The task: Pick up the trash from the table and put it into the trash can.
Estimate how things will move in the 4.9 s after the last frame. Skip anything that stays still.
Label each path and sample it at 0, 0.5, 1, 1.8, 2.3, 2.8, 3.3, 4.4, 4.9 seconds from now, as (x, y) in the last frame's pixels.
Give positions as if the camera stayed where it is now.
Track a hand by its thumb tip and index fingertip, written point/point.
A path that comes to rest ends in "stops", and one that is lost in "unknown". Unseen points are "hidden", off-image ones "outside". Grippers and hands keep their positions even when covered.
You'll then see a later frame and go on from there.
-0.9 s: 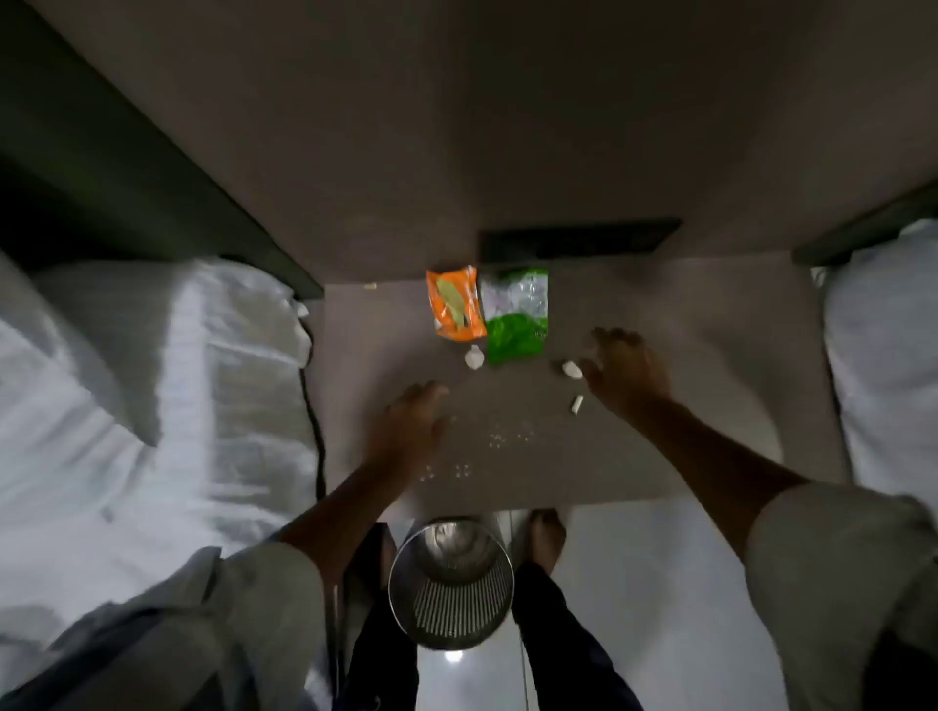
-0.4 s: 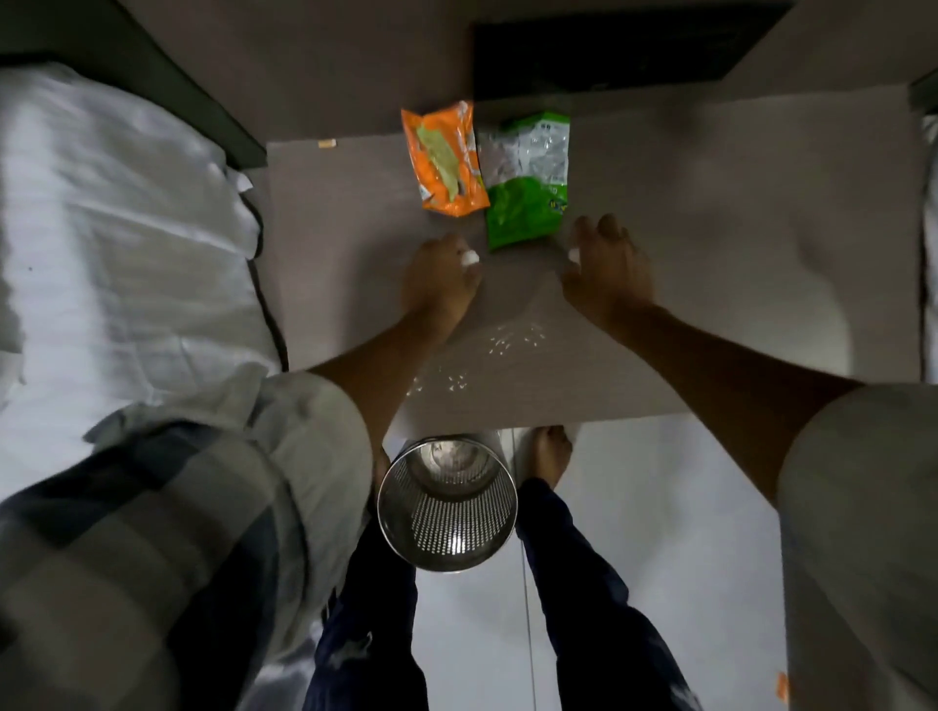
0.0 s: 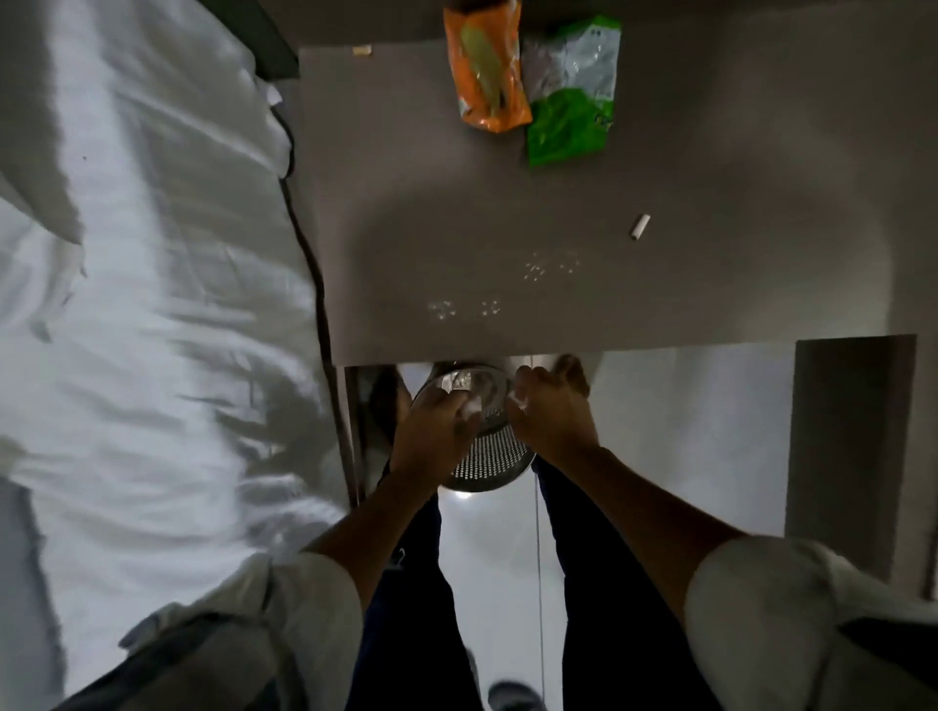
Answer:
orange snack packet: (487, 66) (487, 66) (487, 66) (481, 395) (471, 411) stops
green and clear packet: (570, 91) (570, 91) (570, 91) (526, 397) (496, 402) stops
white cigarette butt: (640, 226) (640, 226) (640, 226) (640, 226) (640, 226) (646, 222) (611, 215) hidden hidden
left hand: (476, 402)/(471, 400) (441, 312)/(443, 305) (499, 122)/(459, 93) (453, 387)/(446, 414) (464, 417)/(465, 421) (441, 205)/(440, 193) (379, 68)/(364, 58) (476, 421)/(481, 443) (111, 434)/(134, 413)
right hand: (507, 395)/(516, 387) (601, 280)/(599, 284) (610, 163)/(636, 162) (541, 372)/(550, 388) (533, 402)/(535, 402) (638, 216)/(637, 239) (614, 212)/(614, 222) (537, 421)/(532, 424) (188, 429)/(150, 448)

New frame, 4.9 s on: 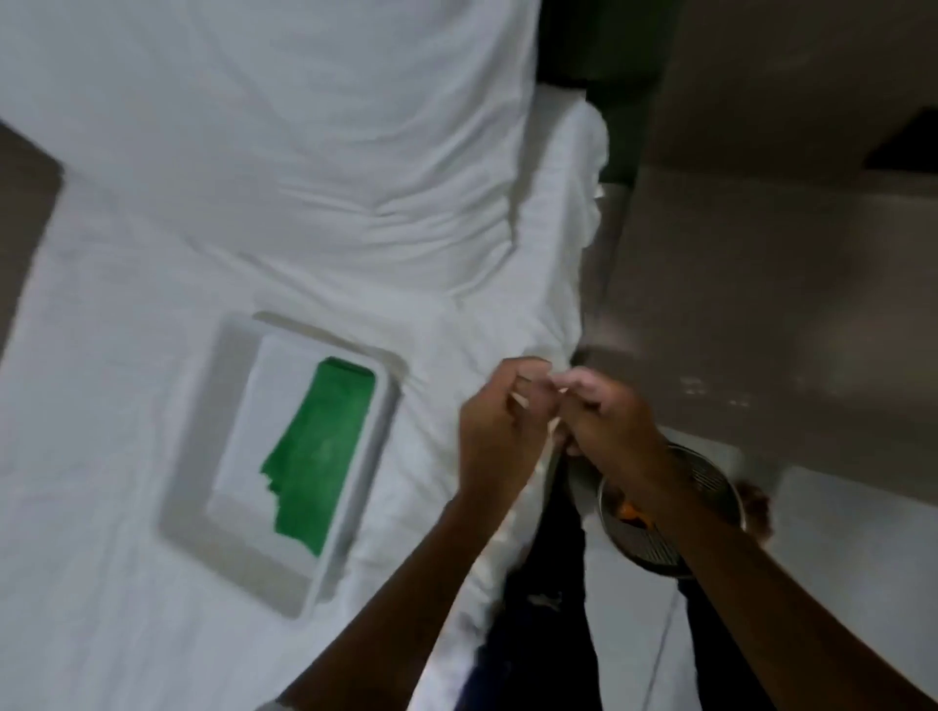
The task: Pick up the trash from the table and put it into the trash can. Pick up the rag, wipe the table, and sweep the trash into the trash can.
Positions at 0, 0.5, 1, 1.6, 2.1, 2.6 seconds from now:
green rag: (318, 452) (325, 455) (354, 385) outside (761, 369) (656, 475)
perforated metal trash can: (670, 509) (670, 509) (670, 509) (670, 508) (657, 505) (651, 497)
left hand: (536, 376)/(545, 369) (346, 425)/(325, 406) (368, 365)/(335, 330) (663, 451)/(641, 454) (614, 488)/(607, 479) (611, 489)/(599, 473)
right hand: (554, 395)/(540, 396) (383, 428)/(366, 433) (448, 392)/(421, 357) outside (763, 403)/(774, 371) (695, 520)/(686, 462)

